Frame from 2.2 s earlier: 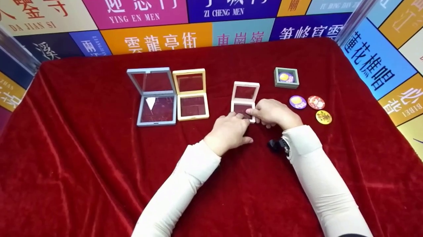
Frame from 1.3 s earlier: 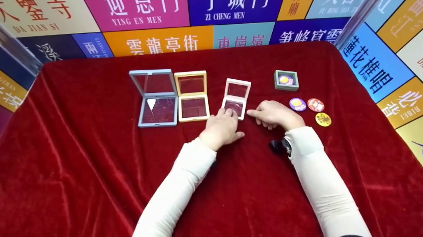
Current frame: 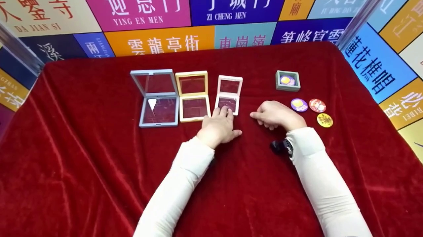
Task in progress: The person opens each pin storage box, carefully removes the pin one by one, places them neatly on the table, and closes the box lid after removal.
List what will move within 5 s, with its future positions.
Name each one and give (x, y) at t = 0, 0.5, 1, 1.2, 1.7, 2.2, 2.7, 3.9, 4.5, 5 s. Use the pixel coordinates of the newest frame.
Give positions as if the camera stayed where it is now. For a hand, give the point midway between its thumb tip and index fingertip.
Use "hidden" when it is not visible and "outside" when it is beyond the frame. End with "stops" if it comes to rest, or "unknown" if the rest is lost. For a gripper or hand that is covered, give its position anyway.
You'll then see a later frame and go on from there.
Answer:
pale pink hinged pin box: (228, 95) (222, 95) stops
green hinged pin box: (288, 81) (288, 81) (288, 81) (288, 81) (288, 81) (288, 81) (287, 80) (269, 107) (254, 153) (253, 160)
round purple and yellow pin: (288, 81) (288, 81) (288, 81) (288, 81) (288, 81) (288, 81) (287, 80) (268, 107) (259, 152) (252, 159)
left hand: (240, 117) (238, 115) (237, 114) (236, 115) (240, 117) (241, 119) (243, 118) (243, 120) (244, 127) (251, 143)
right hand: (261, 117) (261, 118) (261, 118) (261, 118) (259, 111) (272, 89) (278, 90) (272, 114) (258, 151) (256, 153)

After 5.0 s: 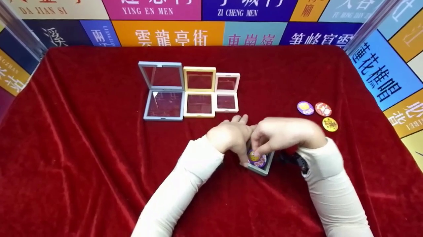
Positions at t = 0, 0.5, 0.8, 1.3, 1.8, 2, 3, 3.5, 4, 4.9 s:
green hinged pin box: (259, 160) (265, 156) (267, 151) (267, 150) (271, 147) (266, 145) (256, 144) (255, 144) (255, 147) (258, 145)
round purple and yellow pin: (258, 159) (264, 156) (264, 151) (265, 150) (268, 146) (263, 145) hidden hidden hidden (254, 145)
left hand: (257, 142) (263, 154) (264, 151) (264, 149) (266, 145) (262, 143) (252, 146) (252, 146) (253, 147) (250, 145)
right hand: (262, 153) (278, 134) (278, 136) (280, 137) (283, 129) (274, 127) (265, 141) (264, 141) (264, 141) (267, 137)

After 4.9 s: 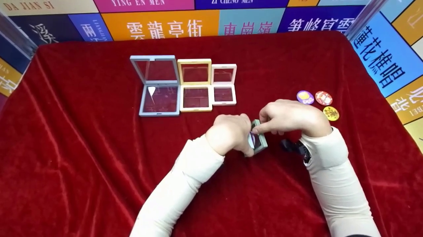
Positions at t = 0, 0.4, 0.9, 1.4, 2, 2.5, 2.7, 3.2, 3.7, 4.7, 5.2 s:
round purple and yellow pin: (252, 138) (257, 139) (259, 140) (259, 142) (258, 142) (259, 144) (260, 144) (259, 141) (261, 140) (263, 139) (264, 138)
right hand: (266, 129) (275, 130) (278, 132) (276, 134) (274, 134) (273, 131) (272, 126) (262, 138) stops

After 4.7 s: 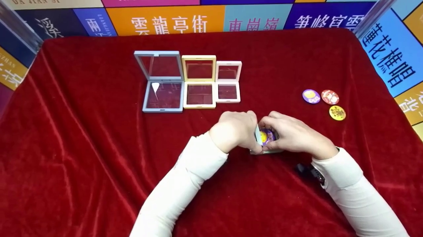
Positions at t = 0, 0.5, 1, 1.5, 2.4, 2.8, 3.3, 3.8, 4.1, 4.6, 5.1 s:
round purple and yellow pin: (267, 137) (268, 137) (276, 126) (296, 110) (357, 99) (330, 105) (324, 108) (321, 110) stops
right hand: (267, 137) (269, 135) (277, 124) (299, 106) (355, 93) (333, 99) (327, 103) (322, 107) (321, 105) (283, 117) (280, 141)

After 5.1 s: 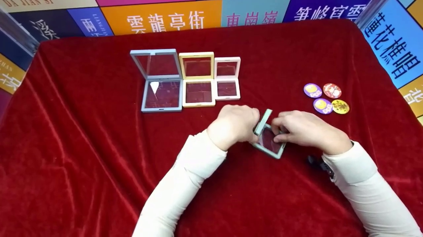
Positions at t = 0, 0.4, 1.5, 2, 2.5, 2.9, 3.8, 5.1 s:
green hinged pin box: (268, 136) (270, 137) (267, 105) (264, 93) (262, 91) (255, 82) (251, 78) (250, 77)
left hand: (257, 131) (256, 125) (272, 136) (269, 123) (260, 133) (259, 133) (260, 133) (182, 47)
right hand: (282, 138) (284, 149) (278, 124) (271, 118) (272, 114) (267, 103) (265, 99) (238, 61)

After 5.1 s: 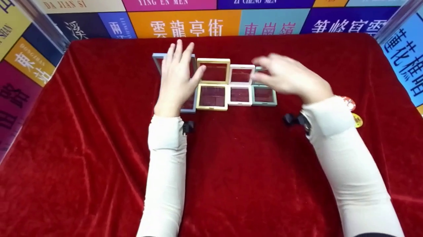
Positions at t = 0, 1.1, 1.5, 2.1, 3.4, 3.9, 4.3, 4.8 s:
large blue hinged pin box: (176, 83) (176, 84) (177, 85) (178, 94) stops
left hand: (201, 54) (188, 61) (185, 64) (182, 77) (183, 107) (184, 107) (190, 98) (201, 74)
right hand: (253, 69) (212, 66) (217, 69) (221, 74) (219, 85) (218, 85) (222, 73) (226, 72)

